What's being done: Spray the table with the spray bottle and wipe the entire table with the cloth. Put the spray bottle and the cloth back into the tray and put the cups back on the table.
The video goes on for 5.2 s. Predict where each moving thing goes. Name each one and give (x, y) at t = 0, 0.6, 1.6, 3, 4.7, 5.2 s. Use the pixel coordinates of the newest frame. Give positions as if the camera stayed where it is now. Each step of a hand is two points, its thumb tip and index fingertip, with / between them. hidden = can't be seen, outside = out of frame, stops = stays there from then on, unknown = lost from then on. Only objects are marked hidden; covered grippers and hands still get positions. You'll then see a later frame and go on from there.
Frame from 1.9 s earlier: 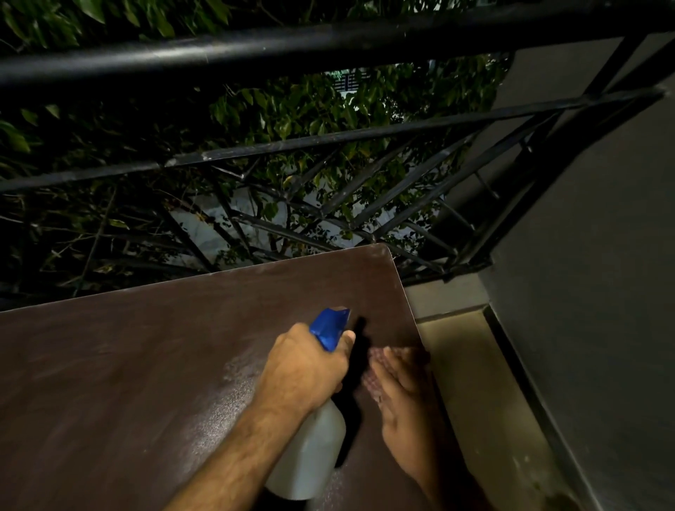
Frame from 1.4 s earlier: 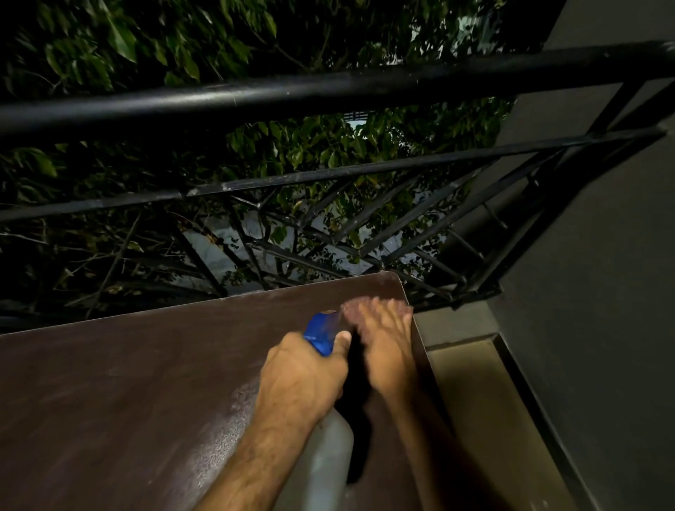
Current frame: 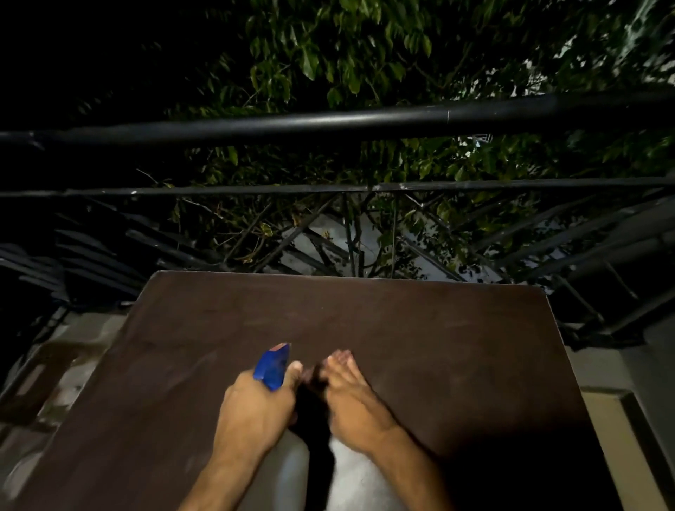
spray bottle with blue nozzle: (276, 437) (180, 466) (14, 481) (38, 432) outside (15, 388)
red checkered cloth: (337, 367) (346, 403) (129, 371) (255, 335) hidden hidden
left hand: (300, 360)/(291, 378) (204, 376)/(186, 415) (38, 407)/(15, 446) (37, 364)/(4, 406) outside/(8, 357) (17, 386)/(17, 368)
right hand: (331, 418)/(319, 392) (326, 435)/(322, 400) (128, 384)/(119, 364) (251, 354)/(243, 318) unknown

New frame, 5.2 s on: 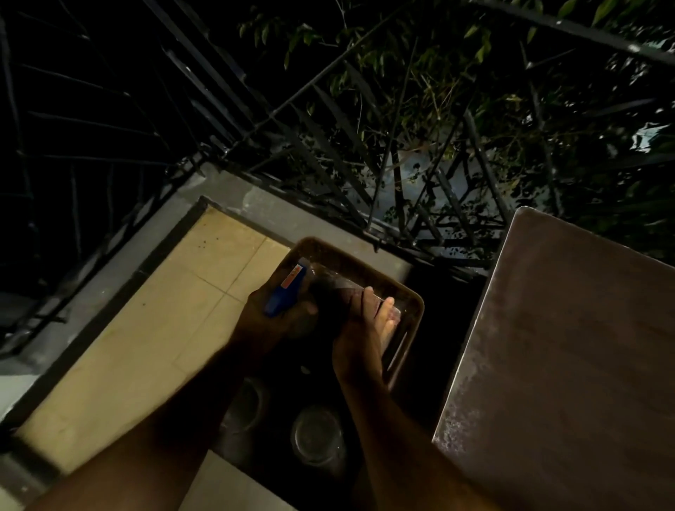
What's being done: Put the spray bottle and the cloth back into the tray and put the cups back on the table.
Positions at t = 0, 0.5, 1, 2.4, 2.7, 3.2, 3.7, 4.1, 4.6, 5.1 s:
red checkered cloth: hidden (363, 319) (359, 334) stops
clear glass cup: (243, 407) (243, 407) (243, 407) (242, 400) (233, 417) (281, 474) outside outside outside outside
clear glass cup: (319, 440) (319, 440) (319, 440) (306, 438) (296, 446) outside outside outside outside outside
left hand: (312, 309)/(317, 283) (303, 330)/(295, 292) (260, 355)/(253, 307) (273, 413)/(240, 377) (265, 416)/(237, 390) (329, 506)/(257, 419) outside/(612, 453) outside outside outside

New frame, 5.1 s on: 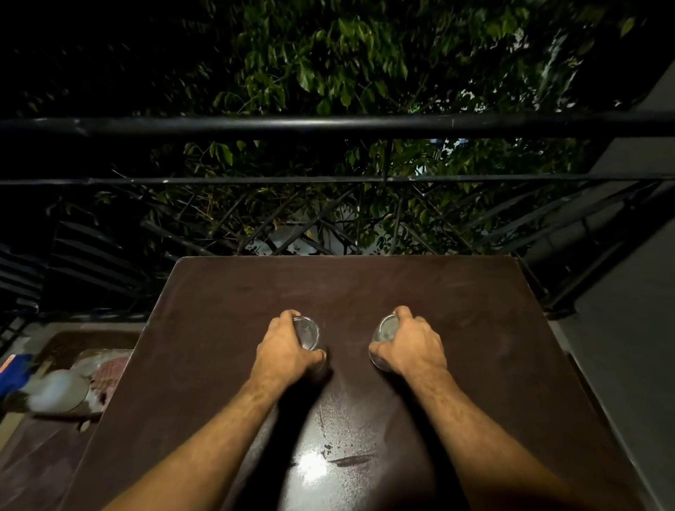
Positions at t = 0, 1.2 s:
clear glass cup: (308, 341) (302, 360)
clear glass cup: (386, 339) (385, 360)
left hand: (326, 355)/(300, 317) (313, 315)/(265, 276)
right hand: (372, 343)/(395, 316) (361, 292)/(399, 270)

